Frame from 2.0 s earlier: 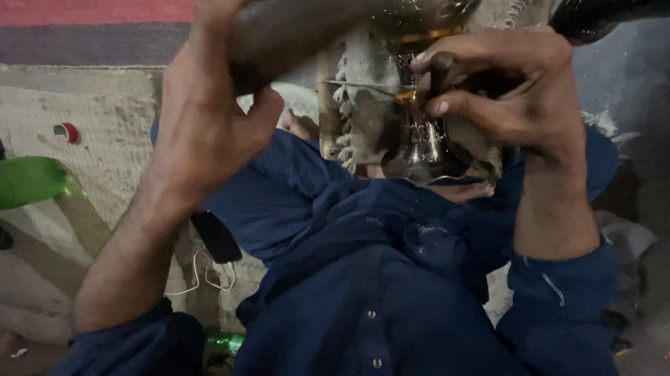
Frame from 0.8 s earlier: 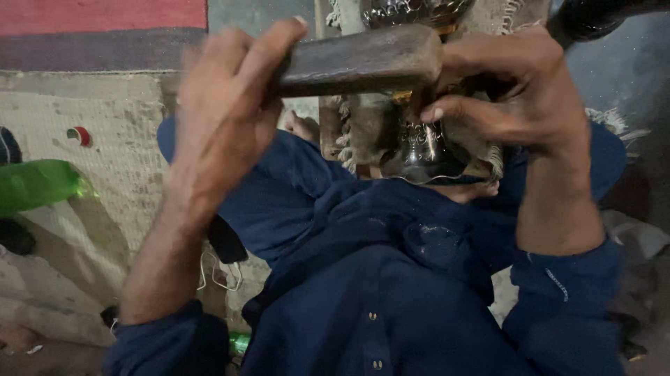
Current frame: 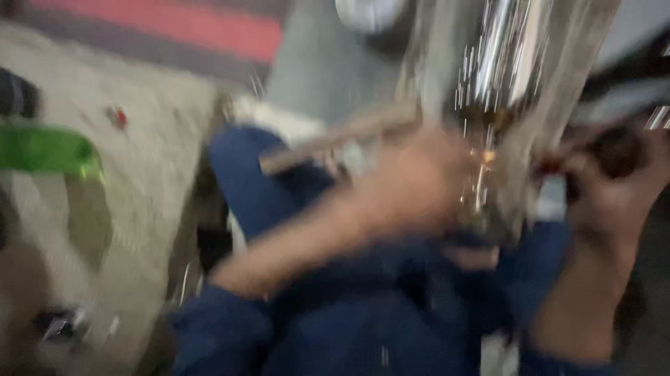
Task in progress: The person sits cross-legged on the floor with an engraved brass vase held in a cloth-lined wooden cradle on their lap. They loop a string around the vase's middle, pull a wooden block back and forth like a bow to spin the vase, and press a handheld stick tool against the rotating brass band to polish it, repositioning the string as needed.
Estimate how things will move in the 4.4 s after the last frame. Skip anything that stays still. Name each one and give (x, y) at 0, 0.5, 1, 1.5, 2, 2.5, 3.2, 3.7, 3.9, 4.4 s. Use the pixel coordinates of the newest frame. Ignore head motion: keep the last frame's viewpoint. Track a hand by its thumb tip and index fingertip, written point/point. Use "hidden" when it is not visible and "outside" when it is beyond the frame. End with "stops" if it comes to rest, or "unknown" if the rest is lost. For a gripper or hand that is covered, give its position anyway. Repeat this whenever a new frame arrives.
wooden block mallet: (340, 136) (340, 136) (356, 137) (381, 137) (391, 131) (370, 120) (408, 123) (400, 112) (398, 106) (388, 120)
thin dark metal chisel: (586, 141) (600, 139) (493, 157) (480, 159) (477, 161) (479, 157) (482, 163) (482, 162) (481, 161) (479, 155)
engraved black and brass vase: (482, 136) (484, 141) (473, 165) stops
left hand: (445, 191)/(439, 170) (486, 253)/(512, 234) (338, 161)/(336, 132) (360, 174)/(369, 131) (351, 149)/(377, 108) (361, 144)/(374, 96) (366, 138)/(391, 91) (361, 135)/(392, 93) (362, 133)/(391, 92) (352, 132)/(387, 93)
right hand: (568, 156)/(598, 140) (581, 149)/(603, 138) (487, 165)/(492, 139) (482, 173)/(490, 139) (479, 174)/(485, 144) (478, 175)/(498, 147) (477, 175)/(495, 159) (483, 170)/(490, 150) (484, 169)/(487, 147) (484, 171)/(484, 143)

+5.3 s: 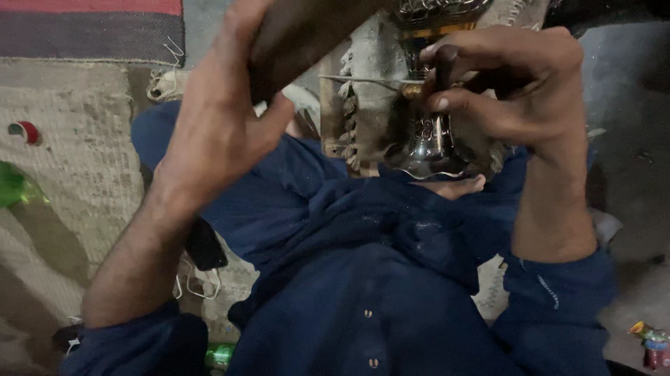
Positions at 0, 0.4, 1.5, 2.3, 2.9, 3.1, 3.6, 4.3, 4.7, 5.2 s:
wooden block mallet: (293, 40) (304, 34) (311, 47) (319, 67) (309, 45) (307, 29) (330, 39) (336, 42) (343, 46) (331, 32)
thin dark metal chisel: (441, 78) (440, 79) (440, 86) (436, 94) (459, 77) (457, 75) (452, 80) (451, 87) (453, 91) (457, 84)
left hand: (278, 86)/(287, 14) (280, 76)/outside (263, 58)/outside (282, 90)/(302, 24) (306, 98)/(298, 34) (296, 86)/outside (286, 86)/outside (276, 70)/outside (287, 60)/outside (270, 61)/outside
right hand: (440, 94)/(442, 52) (441, 94)/(442, 54) (441, 100)/(438, 60) (441, 108)/(436, 74) (452, 94)/(462, 57) (449, 93)/(457, 51) (450, 100)/(461, 55) (451, 98)/(455, 66) (453, 100)/(457, 72) (450, 94)/(456, 56)

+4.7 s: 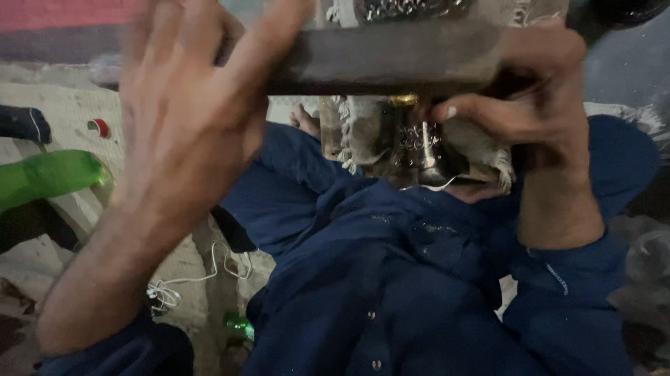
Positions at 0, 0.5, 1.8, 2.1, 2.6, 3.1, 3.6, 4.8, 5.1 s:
wooden block mallet: (309, 63) (298, 48) (275, 94) (275, 94) (275, 94) (285, 87) (280, 77) (291, 54) (279, 48)
thin dark metal chisel: (440, 101) (444, 93) (608, 38) (605, 38) (440, 79) (407, 84) (416, 81) (428, 80) (428, 84)
engraved black and brass vase: (409, 100) (409, 100) (409, 100) (428, 87) (412, 93) stops
left hand: (256, 79)/(278, 13) (242, 80)/(270, 3) (370, 132)/(373, 102) (483, 177)/(486, 165) (336, 118)/(322, 92) (290, 148)/(280, 101) (278, 120)/(253, 50) (262, 88)/(241, 39) (262, 81)/(234, 31)
right hand: (439, 110)/(444, 80) (438, 104)/(439, 64) (578, 49)/(621, 6) (587, 63)/(625, 26) (441, 95)/(436, 54) (413, 104)/(400, 63) (423, 110)/(421, 63) (425, 106)/(447, 60) (422, 105)/(438, 74)

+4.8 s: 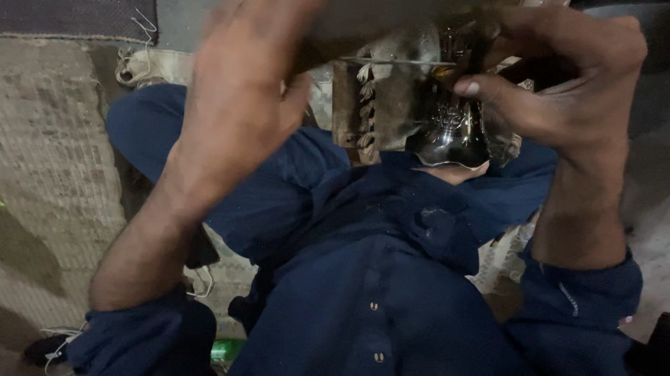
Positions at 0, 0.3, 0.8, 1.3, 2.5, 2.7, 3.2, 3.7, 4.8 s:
wooden block mallet: (340, 21) (330, 13) (346, 19) outside (337, 5) outside (360, 1) outside (294, 9)
thin dark metal chisel: (471, 57) (475, 61) (475, 64) (474, 62) (483, 56) (481, 56) (476, 62) (486, 60) (468, 75)
left hand: (292, 62)/outside (295, 53)/outside (300, 45)/outside (289, 48)/outside (310, 61)/outside (300, 56)/outside (298, 35)/outside (303, 24)/outside (296, 67)/outside
right hand: (465, 84)/(495, 37) (466, 83)/(489, 51) (474, 72)/(481, 42) (472, 74)/(476, 35) (475, 83)/(497, 35) (477, 83)/(498, 41) (476, 83)/(491, 38) (479, 77)/(499, 25) (474, 93)/(472, 56)

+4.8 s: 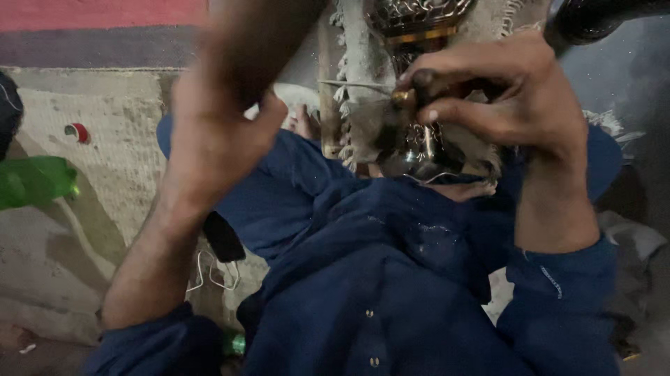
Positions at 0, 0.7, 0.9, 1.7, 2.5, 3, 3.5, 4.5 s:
wooden block mallet: (256, 47) (272, 92) (272, 92) (298, 81) (306, 73) (286, 72) (300, 65) (298, 52)
thin dark metal chisel: (423, 96) (539, 52) (561, 45) (400, 83) (409, 86) (423, 81) stops
engraved black and brass vase: (412, 96) (418, 87) (426, 87) (405, 97) stops
left hand: (268, 91)/(281, 31) (445, 177)/(460, 153) (472, 172)/(471, 160) (283, 130)/(274, 93) (266, 99)/(276, 39) (276, 107)/(244, 46) (270, 101)/(256, 46) (268, 83)/(258, 24)
right hand: (431, 112)/(423, 78) (519, 73)/(542, 28) (538, 62)/(565, 38) (402, 94)/(390, 60) (413, 100)/(408, 57) (425, 99)/(428, 55) (422, 101)/(437, 53) (428, 93)/(435, 54)

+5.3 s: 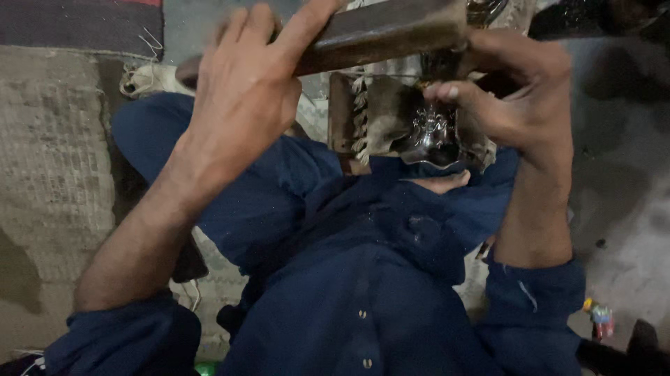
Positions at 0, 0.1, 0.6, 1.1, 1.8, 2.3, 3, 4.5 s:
wooden block mallet: (330, 44) (333, 34) (321, 35) (340, 25) (352, 27) (335, 8) (345, 16) (301, 276)
thin dark metal chisel: (447, 73) (453, 66) (459, 70) (460, 71) (454, 75) (458, 73) (461, 72) (544, 51)
left hand: (286, 69)/outside (287, 80)/(304, 2) (306, 92)/(304, 9) (291, 72)/outside (295, 56)/outside (301, 51)/outside (289, 33)/outside (302, 290)/(298, 260)
right hand: (449, 85)/(460, 44) (451, 81)/(462, 41) (453, 88)/(461, 54) (452, 88)/(465, 54) (449, 92)/(469, 51) (457, 86)/(465, 48) (453, 82)/(460, 47) (516, 43)/(520, 32)

